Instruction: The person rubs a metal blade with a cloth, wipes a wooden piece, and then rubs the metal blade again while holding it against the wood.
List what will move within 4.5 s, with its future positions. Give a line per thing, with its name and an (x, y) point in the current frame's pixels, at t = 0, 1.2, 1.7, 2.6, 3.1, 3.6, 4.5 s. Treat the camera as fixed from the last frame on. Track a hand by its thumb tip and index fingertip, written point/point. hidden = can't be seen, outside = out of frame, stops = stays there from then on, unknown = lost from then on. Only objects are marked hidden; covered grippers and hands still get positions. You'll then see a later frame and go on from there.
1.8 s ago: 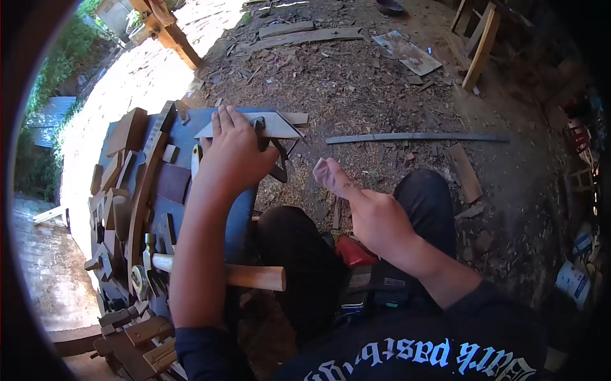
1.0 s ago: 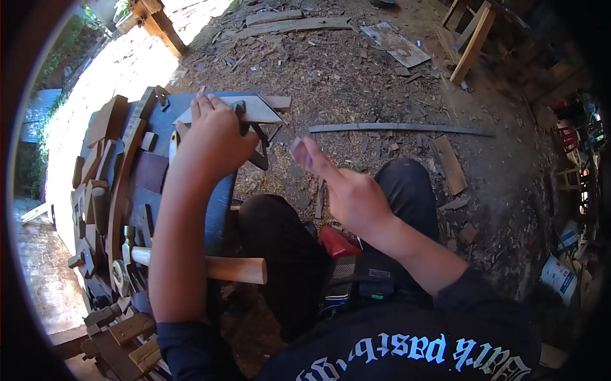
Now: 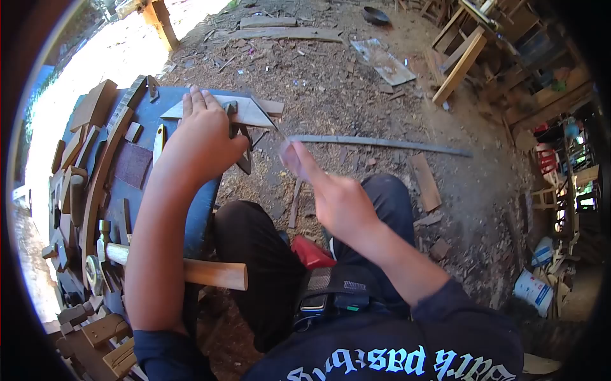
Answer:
thin metal blade with cloth-wrapped handle: (289, 152) (298, 163) (279, 138) (263, 119) (276, 136) (300, 172) (275, 137)
left hand: (232, 136)/(201, 95) (230, 134)/(202, 94) (229, 137)/(203, 95) (234, 136)/(209, 95) (239, 135)/(223, 117) (230, 125)/(208, 102) (234, 139)/(212, 105)
right hand: (319, 190)/(301, 143) (329, 208)/(306, 151) (315, 186)/(294, 133) (302, 159)/(282, 111) (303, 166)/(285, 128) (313, 187)/(298, 151) (307, 181)/(289, 131)

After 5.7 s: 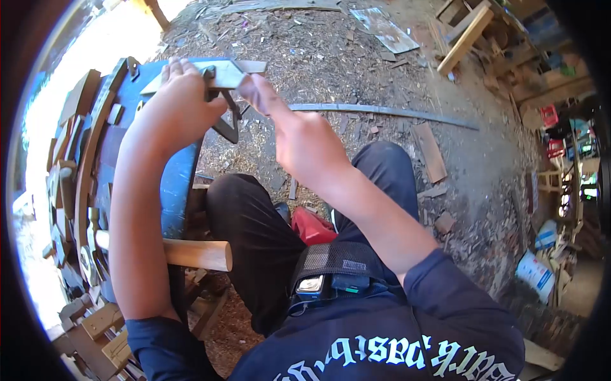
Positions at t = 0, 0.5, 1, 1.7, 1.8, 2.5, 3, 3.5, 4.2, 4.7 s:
thin metal blade with cloth-wrapped handle: (248, 90) (356, 147) (337, 151) (314, 152) (328, 150) (271, 121) (272, 135) (267, 116) (252, 102) (256, 98)
left hand: (209, 98)/(180, 63) (231, 67)/(215, 47) (317, 57)/(264, 74) (323, 31)/(278, 65) (312, 20)/(283, 47) (204, 50)/(219, 43) (207, 51)/(220, 45) (218, 72)/(223, 47) (288, 117)/(280, 104) (294, 108)/(289, 102)
right hand: (283, 130)/(265, 76) (366, 180)/(366, 142) (348, 172)/(343, 147) (329, 168)/(319, 147) (339, 170)/(329, 152) (295, 136)/(286, 152) (288, 135)/(273, 147) (282, 118)/(281, 151) (265, 123)/(252, 120) (268, 114)/(253, 111)

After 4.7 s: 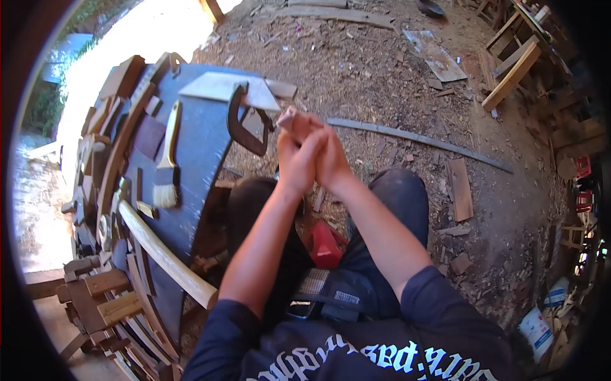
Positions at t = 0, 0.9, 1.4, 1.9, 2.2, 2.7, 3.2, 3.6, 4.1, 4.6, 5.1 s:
thin metal blade with cloth-wrapped handle: (287, 118) (285, 138) (284, 128) (293, 152) (294, 150) (292, 131) (289, 104) (297, 113) (307, 138) (300, 132) (289, 124)
left hand: (321, 134)/(319, 126) (302, 119)/(304, 141) (303, 125)/(299, 131) (309, 143)/(304, 153) (309, 150)/(306, 153) (306, 134)/(305, 135) (311, 119)/(304, 120) (310, 121)/(306, 127) (318, 121)/(315, 147) (312, 113)/(312, 140) (309, 111)/(309, 136)
right hand: (296, 136)/(283, 129) (290, 174)/(292, 171) (287, 173)/(290, 169) (293, 184)/(298, 182) (293, 179)/(299, 181) (290, 177)/(290, 162) (293, 161)/(293, 158) (298, 171)/(297, 161) (309, 185)/(306, 182) (318, 164)/(310, 184) (318, 163)/(314, 182)

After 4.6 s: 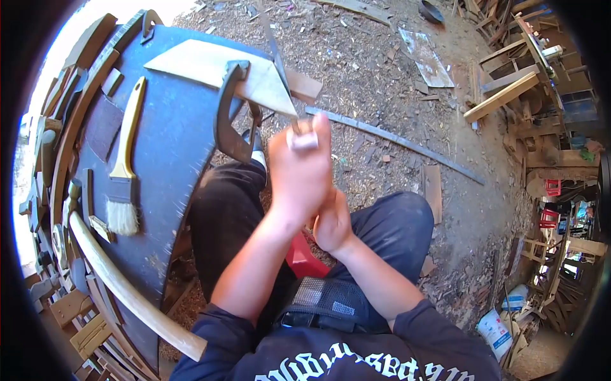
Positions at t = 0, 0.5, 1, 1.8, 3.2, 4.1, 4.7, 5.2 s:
thin metal blade with cloth-wrapped handle: (303, 139) (293, 128) (291, 126) (284, 121) (290, 139) (279, 111) (286, 115) (304, 178)
left hand: (324, 118)/(317, 152) (324, 116)/(320, 151) (327, 114)/(319, 145) (328, 117)/(319, 145) (327, 125)/(319, 157) (320, 96)/(317, 128) (329, 107)/(320, 129) (326, 163)/(322, 189)
right hand: (325, 186)/(304, 202) (324, 183)/(311, 200) (320, 180)/(308, 205) (315, 187)/(304, 203) (320, 191)/(306, 201) (314, 168)/(299, 176) (317, 172)/(305, 196) (324, 214)/(316, 228)

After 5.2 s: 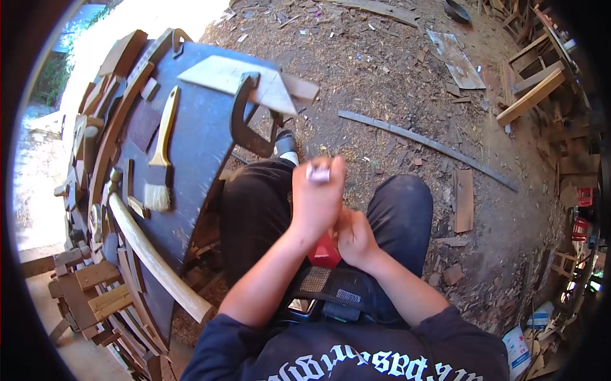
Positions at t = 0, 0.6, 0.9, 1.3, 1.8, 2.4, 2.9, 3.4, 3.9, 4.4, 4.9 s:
thin metal blade with cloth-wrapped handle: (318, 172) (323, 156) (317, 137) (318, 138) (333, 173) (319, 137) (330, 179) (310, 113) (316, 137) (326, 171) (308, 118)
left hand: (338, 159)/(334, 182) (343, 154)/(342, 178) (340, 140)/(343, 163) (339, 139)/(343, 161) (353, 161)/(347, 184) (339, 134)/(343, 156) (353, 164)/(349, 190) (331, 110)/(338, 138) (340, 131)/(336, 159) (343, 161)/(343, 183) (336, 110)/(333, 140)
right hand: (334, 205)/(329, 220) (340, 212)/(330, 227) (344, 192)/(333, 219) (344, 197)/(332, 227) (354, 221)/(331, 237) (344, 194)/(336, 225) (346, 220)/(337, 241) (336, 175)/(325, 193) (339, 199)/(324, 195) (345, 219)/(332, 214) (331, 173)/(322, 179)

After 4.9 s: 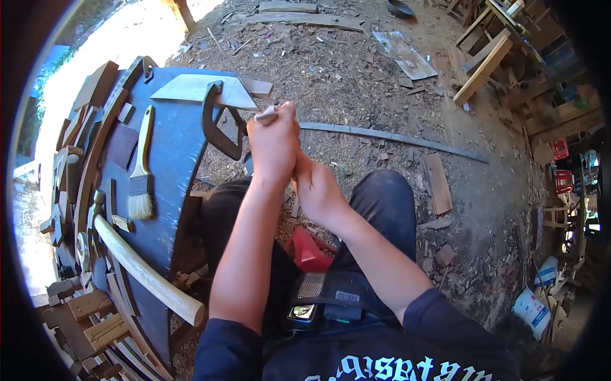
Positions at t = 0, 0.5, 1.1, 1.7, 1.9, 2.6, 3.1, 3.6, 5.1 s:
thin metal blade with cloth-wrapped handle: (266, 115) (288, 156) (263, 115) (285, 162) (260, 115) (262, 122) (267, 127) (272, 133) (310, 171)
left hand: (290, 103)/(290, 128) (306, 147)/(309, 169) (292, 109)/(289, 131) (308, 142)/(303, 161) (294, 111)/(284, 131) (289, 111)/(285, 131) (282, 106)/(283, 129) (284, 117)/(285, 140) (317, 166)/(314, 184)
right hand: (295, 160)/(288, 170) (312, 198)/(301, 199) (293, 161)/(287, 175) (309, 189)/(296, 195) (292, 160)/(283, 171) (293, 168)/(283, 178) (285, 151)/(284, 162) (286, 165)/(282, 178) (233, 69)/(252, 102)

